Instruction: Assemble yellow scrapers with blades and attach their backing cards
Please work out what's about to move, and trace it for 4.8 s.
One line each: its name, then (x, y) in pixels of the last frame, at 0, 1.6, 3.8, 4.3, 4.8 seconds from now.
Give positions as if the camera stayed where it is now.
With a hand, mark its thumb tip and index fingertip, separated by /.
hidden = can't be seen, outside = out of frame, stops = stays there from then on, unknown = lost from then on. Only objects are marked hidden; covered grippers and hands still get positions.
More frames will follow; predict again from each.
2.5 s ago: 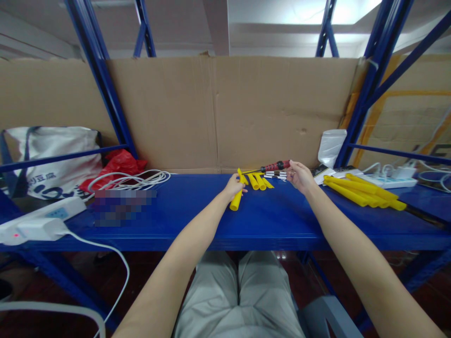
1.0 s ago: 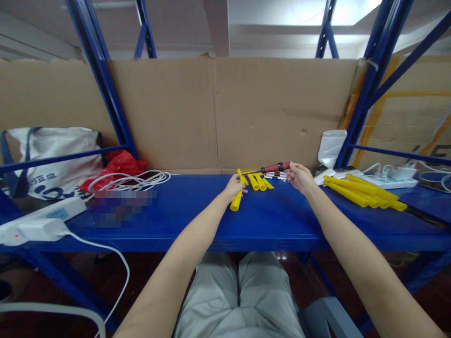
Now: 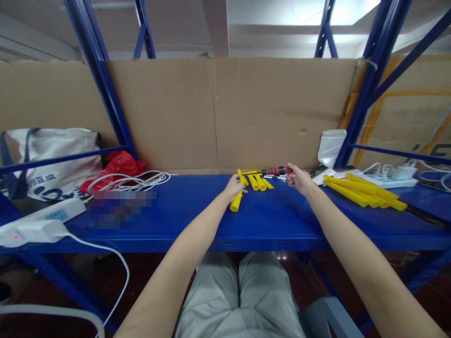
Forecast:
red and black screwdriver: (272, 171) (268, 186) (276, 194) stops
black and white backing card: hidden hidden (290, 174) (285, 172) (277, 159)
left hand: (245, 186)/(243, 175) (241, 186)/(239, 174) (237, 185)/(239, 180) (231, 189)/(234, 192) (241, 186)/(238, 191)
right hand: (288, 164)/(289, 170) (282, 175)/(282, 179) (283, 175)/(283, 173) (281, 170)/(283, 170) (282, 163)/(288, 161)

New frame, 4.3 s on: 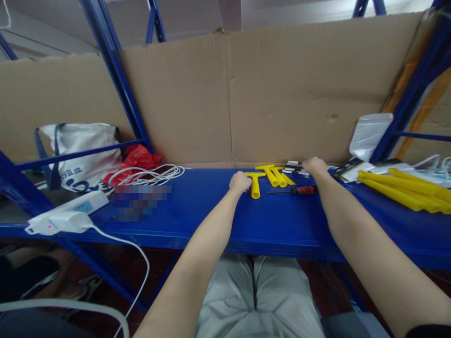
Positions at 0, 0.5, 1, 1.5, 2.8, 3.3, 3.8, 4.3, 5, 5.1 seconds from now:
yellow scraper: (255, 184) (254, 184) (250, 183) (234, 168) (262, 174) (272, 175) (279, 180) (284, 181) (276, 184) (275, 184)
black and white backing card: (307, 165) (300, 151) (290, 149) (277, 158) (263, 168) (270, 163) (270, 162) (277, 155) (266, 161) (265, 161)
left hand: (247, 184)/(249, 187) (258, 181)/(253, 187) (255, 181)/(254, 180) (241, 165)/(235, 161) (259, 157)/(266, 159) (266, 160)/(266, 160) (258, 158)/(266, 161) (266, 158)/(269, 159) (258, 162)/(254, 156) (257, 164)/(251, 154)
right hand: (303, 164)/(305, 163) (306, 155)/(313, 153) (299, 155)/(303, 155) (287, 160)/(291, 159) (269, 167)/(276, 167) (274, 160)/(281, 163) (277, 159)/(282, 164) (286, 155)/(290, 160) (278, 165)/(283, 162) (278, 166)/(284, 162)

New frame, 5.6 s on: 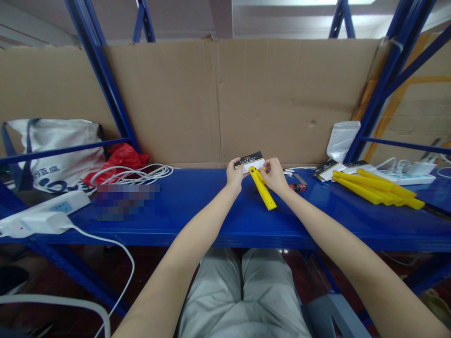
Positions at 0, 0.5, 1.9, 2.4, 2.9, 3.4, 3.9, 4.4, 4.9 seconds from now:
yellow scraper: (259, 183) (263, 188) hidden (360, 181) (366, 185) stops
black and white backing card: (249, 163) (248, 168) hidden (344, 164) stops
yellow scraper: hidden hidden (257, 174) (257, 174) (257, 174) (257, 174) (249, 170) (245, 167) (270, 161)
left hand: (243, 167)/(240, 156) (244, 170)/(241, 160) (258, 178)/(253, 166) (259, 179)/(255, 168) (258, 185)/(261, 181) (263, 191)/(261, 181) (251, 177)/(251, 169) (244, 166)/(245, 167) (260, 168)/(257, 165)
right hand: (261, 169)/(265, 167) (253, 178)/(253, 174) unknown

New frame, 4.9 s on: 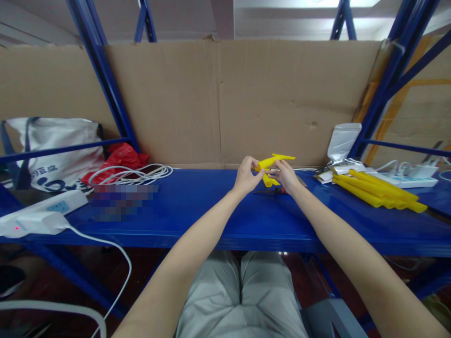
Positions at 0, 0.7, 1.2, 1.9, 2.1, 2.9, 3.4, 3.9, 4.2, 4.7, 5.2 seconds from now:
yellow scraper: (271, 162) (276, 170) (267, 172) (251, 176) (248, 178) (246, 181) (247, 181) (248, 181) stops
metal scraper blade: (301, 181) (301, 181) (301, 181) (301, 181) (301, 181) (299, 180) (300, 180) (271, 161) (260, 174) stops
left hand: (261, 169)/(258, 167) (263, 187)/(264, 177) (260, 185)/(257, 182) (254, 178)/(251, 175) (253, 179)/(251, 175) (255, 182)/(253, 179) (256, 183)/(253, 180) (256, 183)/(253, 178) (255, 181)/(252, 175) (256, 180)/(258, 171) (256, 180)/(259, 171)
right hand: (274, 160)/(271, 160) (293, 154)/(288, 154) (278, 161)/(277, 162) (263, 175)/(261, 182) (267, 171)/(261, 176) (296, 180)/(307, 181) (299, 176)/(309, 178) (276, 165)/(280, 168) (265, 178)/(269, 177) stops

